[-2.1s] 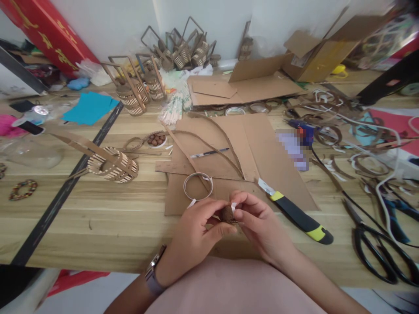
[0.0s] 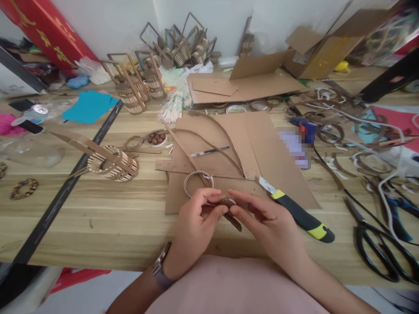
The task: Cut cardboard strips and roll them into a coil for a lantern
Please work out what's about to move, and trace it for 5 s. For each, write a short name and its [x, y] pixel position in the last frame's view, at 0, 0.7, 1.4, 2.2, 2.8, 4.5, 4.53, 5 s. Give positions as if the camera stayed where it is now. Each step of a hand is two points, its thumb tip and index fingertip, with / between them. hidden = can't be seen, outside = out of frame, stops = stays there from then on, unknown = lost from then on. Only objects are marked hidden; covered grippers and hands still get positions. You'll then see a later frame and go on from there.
rolled cardboard coil: [227, 206] [228, 207] [230, 210] [231, 214] [232, 212] [226, 188] [225, 188] [229, 190]
left hand: [225, 204]/[224, 197] [231, 203]/[220, 206] [231, 207]/[222, 208] [233, 209]/[224, 210] [232, 209]/[225, 211] [225, 186]/[216, 187] [225, 185]/[216, 187] [232, 187]/[221, 187]
right hand: [232, 206]/[225, 195] [239, 208]/[230, 200] [240, 209]/[235, 213] [243, 210]/[239, 219] [244, 211]/[241, 218] unknown

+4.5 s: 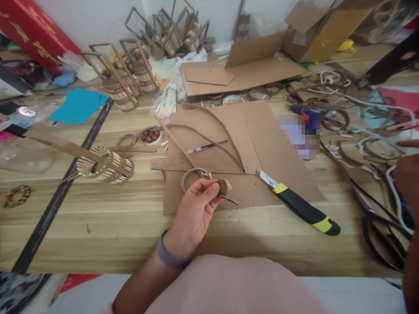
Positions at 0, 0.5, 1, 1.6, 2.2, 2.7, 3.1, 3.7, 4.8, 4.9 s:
rolled cardboard coil: [223, 187] [228, 189] [233, 197] [235, 206] [238, 219] [240, 217] [245, 231] [207, 206] [189, 200] [188, 199]
left hand: [223, 184]/[213, 186] [230, 186]/[219, 186] [235, 194]/[226, 194] [233, 203]/[225, 202] [234, 216]/[229, 219] [244, 219]/[247, 203] [246, 237]/[250, 236] [212, 209]/[213, 204] [194, 200]/[194, 194] [194, 200]/[193, 193]

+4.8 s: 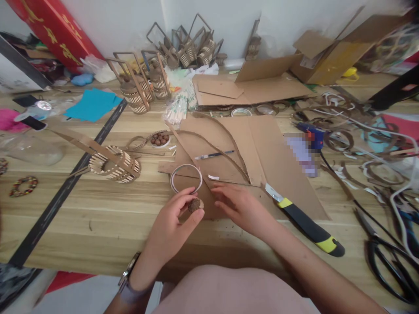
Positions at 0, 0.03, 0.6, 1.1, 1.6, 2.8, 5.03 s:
rolled cardboard coil: [195, 206] [195, 205] [208, 195] [221, 204] [233, 222] [239, 230] [256, 274]
long corrugated cardboard strip: [214, 147] [214, 147] [212, 146] hidden hidden [317, 238] [265, 211]
left hand: [201, 207]/[200, 200] [200, 206]/[200, 199] [212, 195]/[214, 193] [224, 203]/[230, 205] [231, 216]/[238, 228] [239, 222]/[237, 243] [268, 309]/[254, 245]
right hand: [217, 201]/[210, 193] [219, 200]/[212, 193] [243, 172]/[234, 158] unknown

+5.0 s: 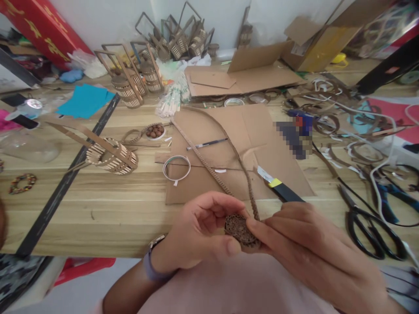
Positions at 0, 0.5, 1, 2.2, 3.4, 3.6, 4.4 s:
rolled cardboard coil: [241, 231] [236, 212] [234, 216] [217, 206] [223, 197] [220, 199] [188, 196]
long corrugated cardboard strip: [247, 177] [251, 166] [229, 166] [243, 161] [286, 114] [305, 140] [186, 134]
left hand: [248, 250]/[241, 209] [252, 233]/[240, 210] [238, 232]/[241, 216] [239, 215]/[225, 199] [228, 201]/[231, 184] [230, 206]/[230, 188] [193, 196]/[195, 187]

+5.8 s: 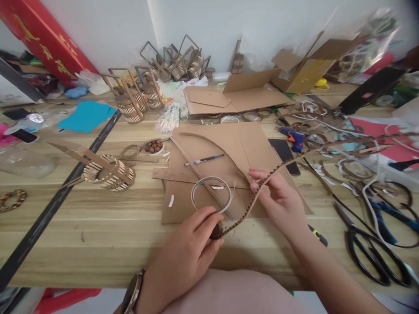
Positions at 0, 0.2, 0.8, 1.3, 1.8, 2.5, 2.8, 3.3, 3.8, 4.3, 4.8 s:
rolled cardboard coil: [216, 231] [217, 233] [217, 242] [216, 227] [218, 232] [219, 234] [219, 232] [216, 232] [217, 236] [222, 235] [219, 227]
long corrugated cardboard strip: [302, 155] [289, 188] [311, 226] [305, 235] [301, 240] [299, 220] [303, 251] [301, 265] [277, 286] [279, 290] [297, 281]
small piece of white tape: [260, 190] [262, 191] [246, 202] [229, 214] [227, 224] [226, 221] [222, 222] [218, 221] [224, 232] [228, 230] [225, 219]
left hand: [215, 237]/[225, 221] [215, 240]/[226, 224] [214, 246]/[227, 231] [215, 235]/[225, 217] [222, 242]/[224, 228] [226, 241]/[226, 231] [223, 241]/[226, 236] [214, 239]/[210, 247] [220, 245]/[220, 228] [222, 230]/[221, 224] [218, 225]/[220, 209]
right hand: [250, 186]/[245, 180] [241, 198]/[232, 194] [257, 179]/[257, 183] [232, 213]/[234, 211] [228, 229]/[229, 220] [224, 225]/[228, 220] [222, 228]/[221, 220] [222, 229]/[220, 228] [222, 243]/[215, 229] [228, 239]/[219, 223] [231, 222]/[224, 214]

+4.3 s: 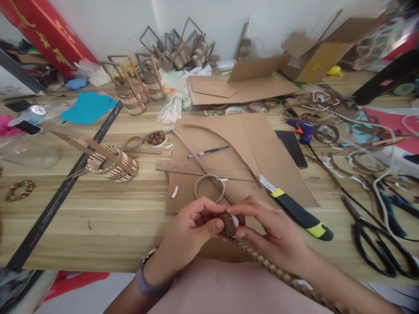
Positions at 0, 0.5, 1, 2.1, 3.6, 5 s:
rolled cardboard coil: [228, 225] [225, 217] [223, 216] [226, 218] [228, 217] [237, 226]
long corrugated cardboard strip: [288, 279] [308, 271] [302, 281] [288, 286] [325, 292] [336, 195]
small piece of white tape: [234, 221] [230, 209] [228, 208] [230, 210] hidden hidden
left hand: [228, 220]/[226, 215] [224, 215]/[225, 200] [222, 213]/[224, 201] [227, 217]/[225, 203] [232, 213]/[224, 202] [238, 223]/[226, 216]
right hand: [234, 229]/[225, 213] [237, 213]/[230, 205] [236, 214]/[231, 220] [240, 212]/[235, 221] [347, 189]/[339, 186] [250, 226]/[245, 223]

